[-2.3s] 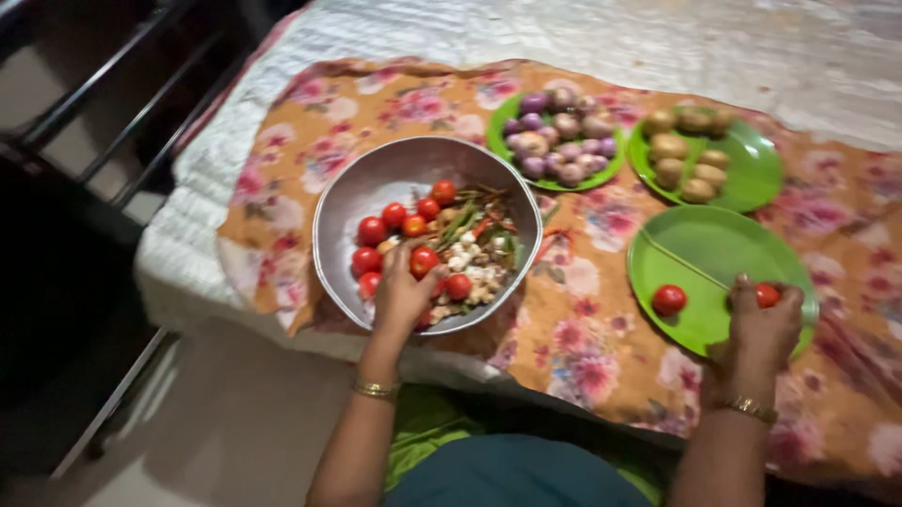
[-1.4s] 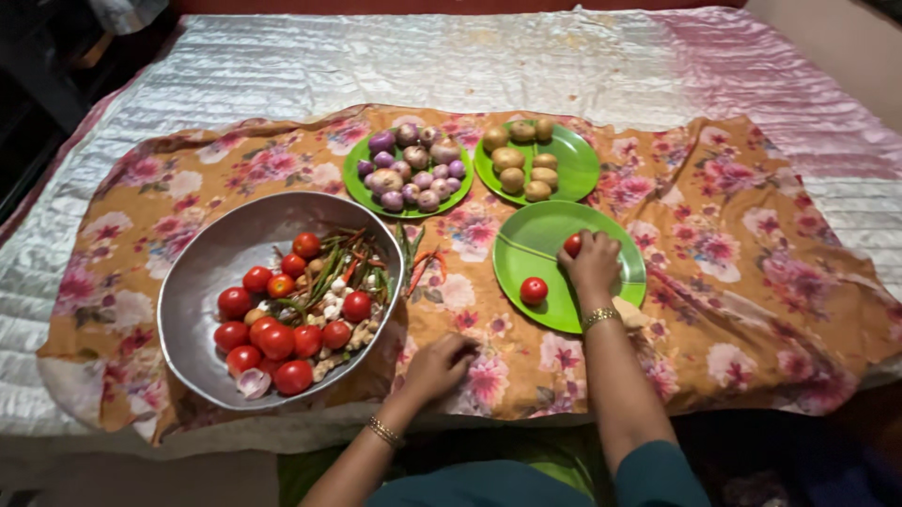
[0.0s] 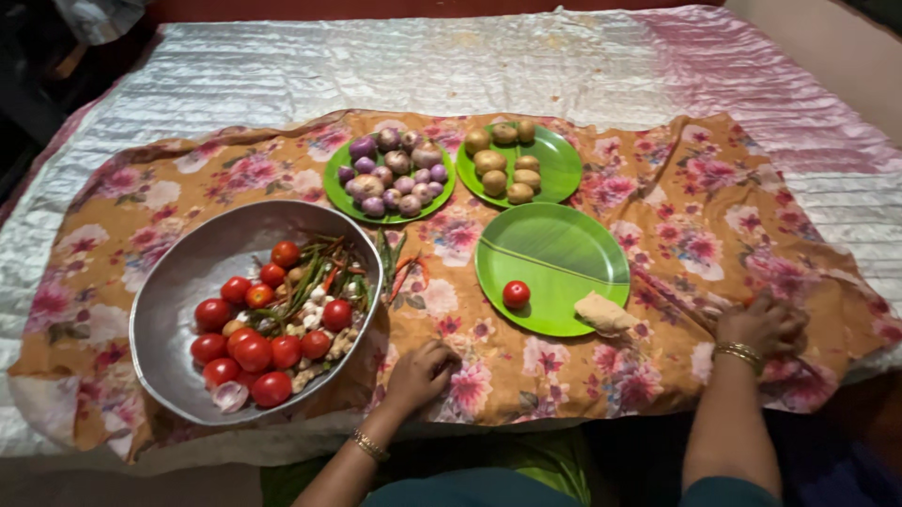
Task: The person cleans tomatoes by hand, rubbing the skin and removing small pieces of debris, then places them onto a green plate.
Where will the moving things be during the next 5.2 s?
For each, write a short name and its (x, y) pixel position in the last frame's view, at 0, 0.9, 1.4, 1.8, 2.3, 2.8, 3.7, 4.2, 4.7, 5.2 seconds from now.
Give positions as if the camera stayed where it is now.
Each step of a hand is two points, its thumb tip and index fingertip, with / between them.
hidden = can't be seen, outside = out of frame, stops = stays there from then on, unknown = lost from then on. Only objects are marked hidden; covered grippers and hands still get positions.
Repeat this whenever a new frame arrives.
small beige cloth: (603, 313) (549, 287) (340, 204) (371, 206) (384, 202) (379, 200) (382, 203) (385, 205) (373, 207) (373, 208)
red tomato: (337, 314) (337, 314) (337, 314) (337, 314) (300, 270) (281, 267) (302, 301) stops
red tomato: (252, 352) (252, 352) (252, 352) (252, 352) (252, 352) (252, 352) (216, 303) (201, 291) (269, 275) (305, 275)
red tomato: (241, 341) (241, 341) (241, 341) (241, 341) (241, 341) (241, 341) hidden hidden hidden (207, 321)
left hand: (453, 367)/(455, 361) (340, 408)/(353, 387) (248, 340)/(220, 315) (307, 308)/(296, 279) (320, 289)/(312, 268) (275, 252)/(308, 249) (263, 316)/(245, 307) (197, 280)/(251, 278) (198, 278)/(226, 268) (225, 334)/(194, 318)
right hand: (733, 300)/(767, 282) (528, 281)/(536, 272) (341, 211)/(347, 204) (374, 206)/(378, 203) (383, 199)/(386, 195) (384, 199)/(386, 197) (388, 202)/(389, 200) (391, 202)/(390, 205) (378, 205)/(382, 203) (379, 207)/(383, 204)

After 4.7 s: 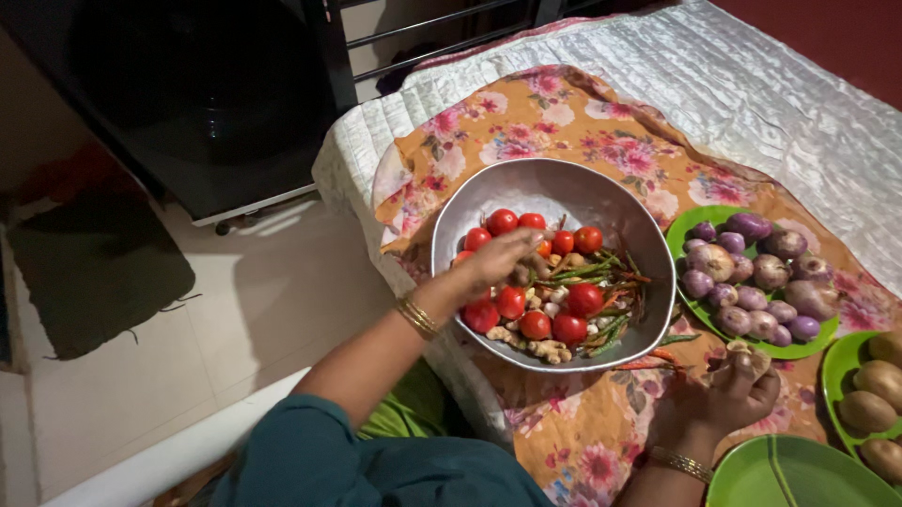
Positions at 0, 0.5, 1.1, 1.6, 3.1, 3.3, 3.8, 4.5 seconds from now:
red tomato: (585, 299) (606, 327) stops
red tomato: hidden (503, 263) (521, 250) (586, 286) (600, 294) stops
red tomato: hidden hidden hidden hidden (571, 302) (543, 294) stops
red tomato: hidden hidden hidden hidden hidden hidden (536, 249) (598, 356)
left hand: (536, 236)/(555, 245) (497, 279)/(495, 247) (530, 235)/(508, 251) (528, 259)/(532, 266) (537, 238)/(541, 219) (491, 258)/(485, 232) (525, 274)/(548, 225) (523, 275)/(535, 247)

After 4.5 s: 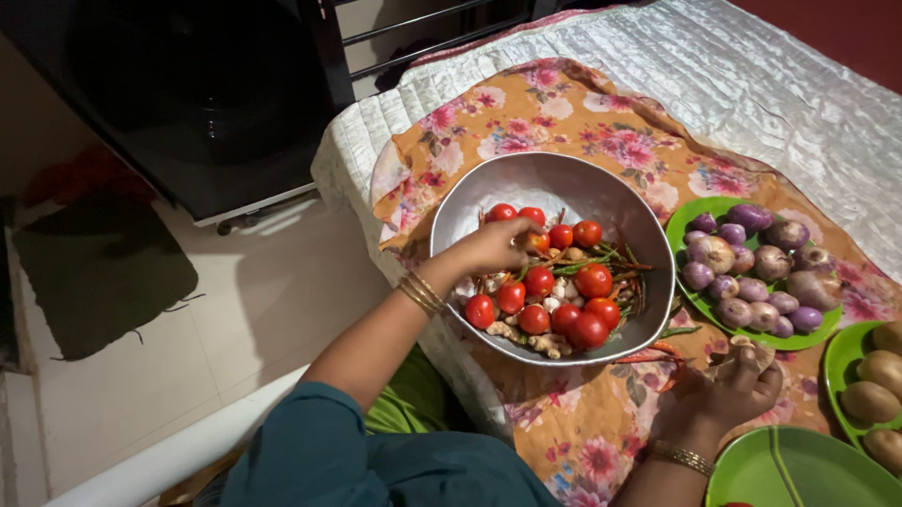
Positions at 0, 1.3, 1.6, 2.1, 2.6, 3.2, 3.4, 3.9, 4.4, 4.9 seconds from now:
red tomato: (502, 215) hidden (521, 219) (533, 215) (536, 201) (539, 181) (544, 193) (604, 331) (624, 431) (494, 310)
small beige cloth: (748, 353) (755, 356) (760, 359) (761, 359) (765, 359) (766, 372) (768, 371) (753, 371) (730, 440) (725, 488)
left hand: (523, 267)/(535, 239) (512, 213)/(520, 206) (525, 227)/(513, 210) (536, 194)/(528, 221) (537, 231)/(555, 214) (534, 177)/(545, 177) (532, 179)/(558, 189) (581, 336)/(614, 328) (627, 461)/(657, 384) (503, 319)/(518, 275)
right hand: (749, 347)/(757, 346) (757, 349)/(761, 347) (761, 352)/(768, 350) (763, 351)/(768, 350) (768, 352)/(772, 351) (771, 362)/(774, 359) (769, 364)/(771, 364) (751, 365)/(759, 364) (724, 436)/(735, 434) (721, 484)/(728, 482)

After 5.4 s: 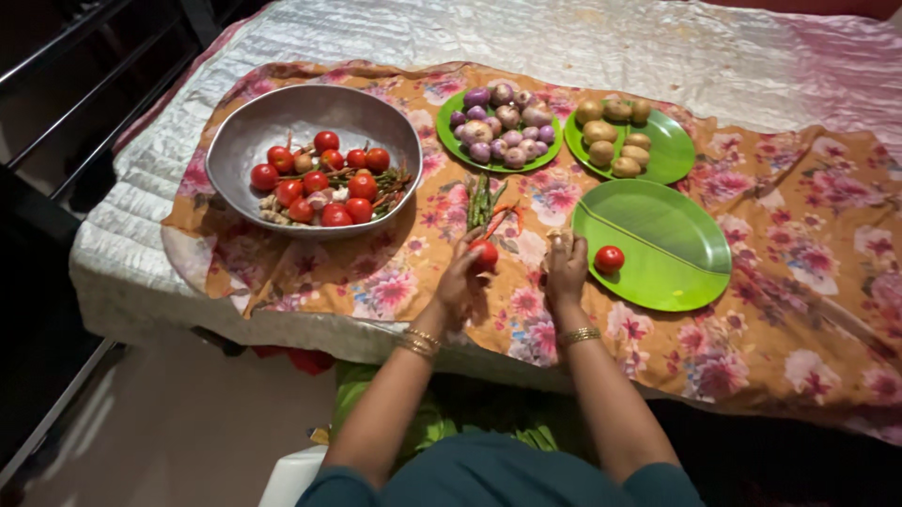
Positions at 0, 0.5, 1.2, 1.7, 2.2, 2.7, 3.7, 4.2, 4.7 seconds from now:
red tomato: (482, 255) (510, 259) (506, 252) (519, 247) (531, 243) (542, 238) (546, 230) (558, 229) (559, 230)
small beige cloth: (561, 238) (563, 248) (590, 249) (527, 237) (546, 229) (562, 222) (570, 224) (583, 223) (584, 223)
bunch of green and red chillies: (485, 207) (485, 207) (485, 207) (485, 207) (485, 207) (485, 207) (485, 207) (478, 200) (434, 195)
left hand: (478, 250)/(482, 230) (514, 264)/(513, 245) (500, 251)/(510, 251) (506, 240)/(519, 230) (524, 215)/(534, 208) (548, 241)/(535, 216) (547, 246)/(543, 219) (508, 214)/(487, 176) (440, 199)/(440, 190)
right hand: (559, 237)/(563, 230) (557, 241)/(559, 239) (589, 243)/(588, 247) (532, 240)/(525, 231) (538, 217)/(529, 212) (558, 222)/(551, 223) (557, 219)/(555, 212) (569, 214)/(572, 208) (571, 216)/(572, 210)

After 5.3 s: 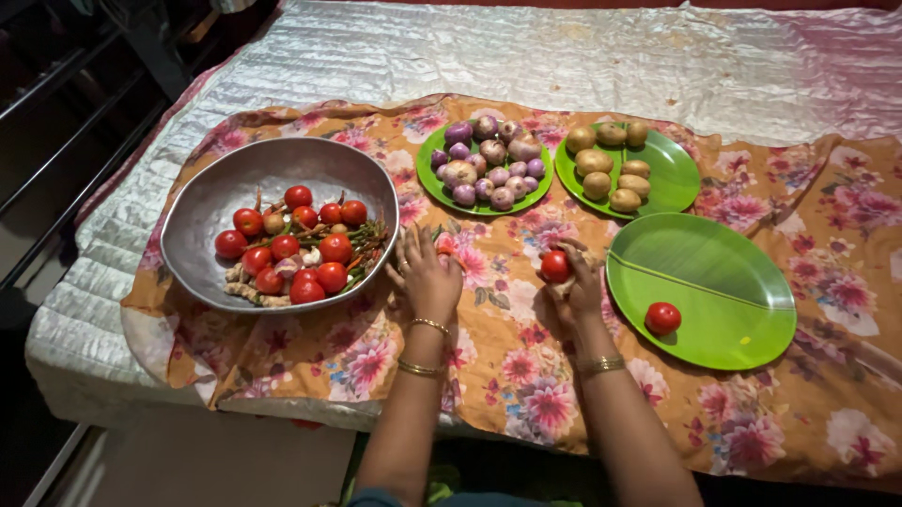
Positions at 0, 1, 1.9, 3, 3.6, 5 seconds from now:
red tomato: (557, 265) (530, 256) (547, 268) (533, 263) stops
small beige cloth: (584, 261) hidden (564, 260) (551, 259) (541, 287) (545, 290)
bunch of green and red chillies: (430, 246) (415, 266) stops
left hand: (452, 256)/(424, 227) (531, 273)/(529, 242) (541, 282)/(540, 252) (536, 284)/(533, 255) (522, 263)/(529, 251) (538, 284)/(535, 261)
right hand: (573, 250)/(570, 243) (539, 252)/(532, 242) (575, 249)/(561, 253) (543, 255)/(540, 247) (557, 249)/(539, 256) (557, 255)/(536, 249)

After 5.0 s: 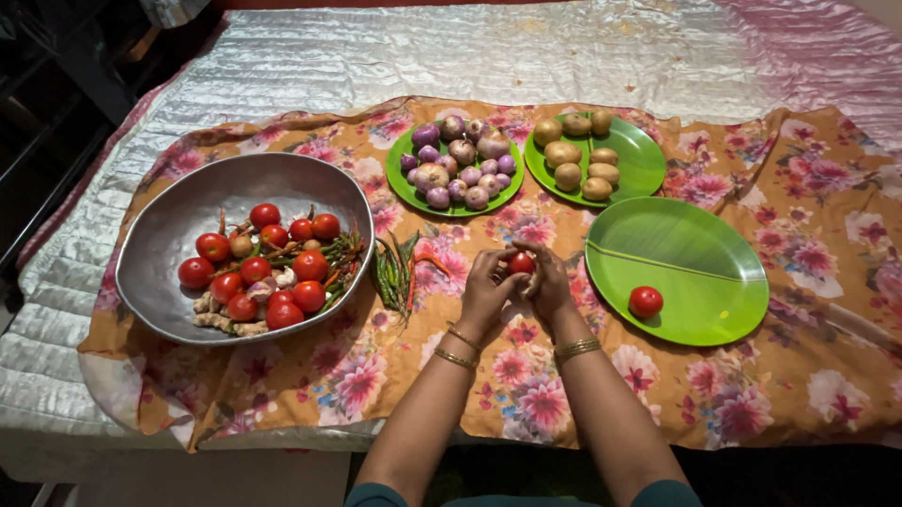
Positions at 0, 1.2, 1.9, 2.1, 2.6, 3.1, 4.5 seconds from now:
left hand: (525, 279)/(520, 257) (515, 265)/(509, 250) (500, 259)/(500, 242) (507, 261)/(506, 242) (531, 280)/(520, 247) (521, 272)/(518, 246) (517, 283)/(521, 247)
right hand: (542, 248)/(519, 244) (527, 249)/(520, 255) (516, 266)/(507, 250) (525, 255)/(517, 250) (548, 240)/(527, 245) (550, 241)/(532, 246) (522, 259)/(521, 232)

